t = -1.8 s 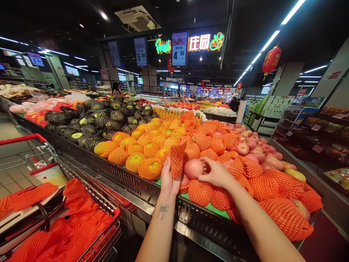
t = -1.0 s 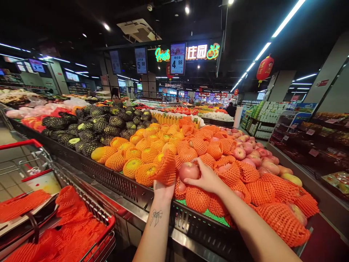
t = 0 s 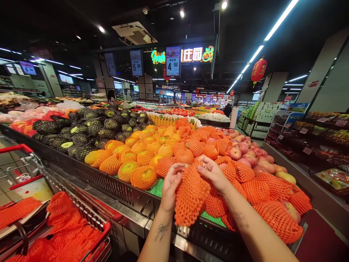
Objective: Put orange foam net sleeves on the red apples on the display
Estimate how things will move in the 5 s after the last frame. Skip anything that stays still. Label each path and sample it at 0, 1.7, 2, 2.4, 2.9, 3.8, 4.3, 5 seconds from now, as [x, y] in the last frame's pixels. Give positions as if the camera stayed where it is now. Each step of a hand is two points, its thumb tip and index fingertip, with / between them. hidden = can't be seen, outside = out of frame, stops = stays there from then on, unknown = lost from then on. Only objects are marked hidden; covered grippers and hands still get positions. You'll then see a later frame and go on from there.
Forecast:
orange foam net sleeve: [191, 194] [194, 174] [197, 172] [191, 166] [180, 167] [188, 173] [190, 174] [186, 178]
left hand: [183, 172]/[183, 167] [178, 172]/[179, 165] [185, 175]/[186, 164] [178, 174]/[183, 164] [169, 176]/[173, 165] [180, 183]/[167, 165] [184, 186]/[181, 184] [169, 175]/[162, 172]
right hand: [195, 167]/[197, 166] [196, 160]/[195, 157] unknown

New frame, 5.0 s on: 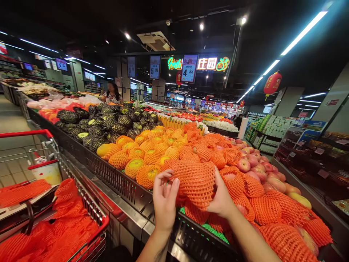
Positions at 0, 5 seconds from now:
orange foam net sleeve: [194, 183] [175, 173]
red apple: [196, 185] [174, 181]
left hand: [177, 178]/[169, 174] [185, 187]/[181, 175]

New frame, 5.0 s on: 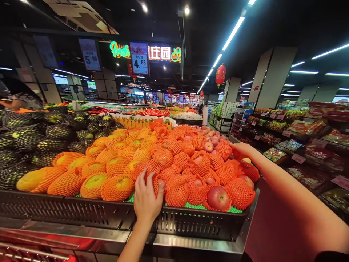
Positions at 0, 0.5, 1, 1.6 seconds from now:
orange foam net sleeve: [148, 173] [152, 179] [151, 180] [153, 188]
red apple: [149, 180] [154, 185] [153, 186] [157, 188]

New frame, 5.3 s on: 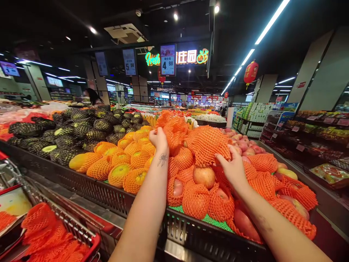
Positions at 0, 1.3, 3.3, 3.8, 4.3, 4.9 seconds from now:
orange foam net sleeve: [209, 144] [215, 138] [208, 173] [202, 181] [203, 176] [202, 178]
bunch of orange foam net sleeves: [173, 131] [183, 136] stops
left hand: [161, 127]/[169, 126] [190, 134]/[191, 119] [209, 153]/[205, 159] [195, 170]/[197, 170] [193, 164]/[194, 167] [197, 172]/[200, 170]
right hand: [216, 152]/[218, 147] [222, 149]/[220, 145] [211, 152]/[213, 155] [205, 166]/[211, 173] [209, 162]/[212, 167] [207, 159]/[211, 167]

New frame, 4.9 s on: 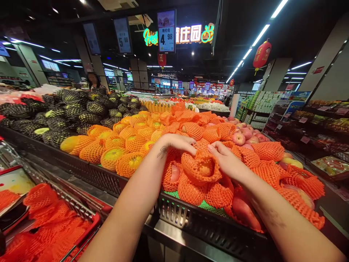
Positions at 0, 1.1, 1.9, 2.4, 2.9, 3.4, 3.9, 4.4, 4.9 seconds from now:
red-yellow apple: [204, 168] [214, 132] [213, 130] [221, 127] [216, 123] [260, 117] [249, 136] [246, 136] hidden
orange foam net sleeve: [200, 164] [214, 129] [213, 133] [220, 133] [216, 128] [251, 120] [247, 139] [244, 139] hidden
left hand: [195, 158]/[198, 157] [209, 126]/[207, 124] unknown
right hand: [206, 145]/[211, 153] [213, 135]/[222, 119] [209, 139]/[218, 124] [219, 129]/[238, 113] [212, 136]/[231, 109] [239, 125]/[268, 110] [237, 139]/[257, 132] [237, 136]/[263, 123] [229, 134]/[232, 128]

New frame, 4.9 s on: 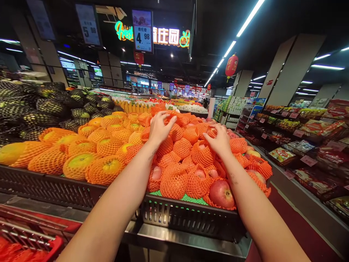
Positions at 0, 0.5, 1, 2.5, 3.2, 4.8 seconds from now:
orange foam net sleeve: [170, 120] [193, 149] [190, 144] [169, 121] [167, 118] [173, 131]
left hand: [176, 118]/[174, 117] [184, 132]/[187, 134] [194, 134]/[192, 134] [176, 117]/[170, 106] [173, 120]/[167, 104] [170, 110]/[173, 104]
right hand: [205, 133]/[208, 127] [191, 139]/[192, 132] [191, 138]/[203, 135] [250, 153]/[246, 152] [259, 186]/[244, 172] [171, 157]/[182, 152]

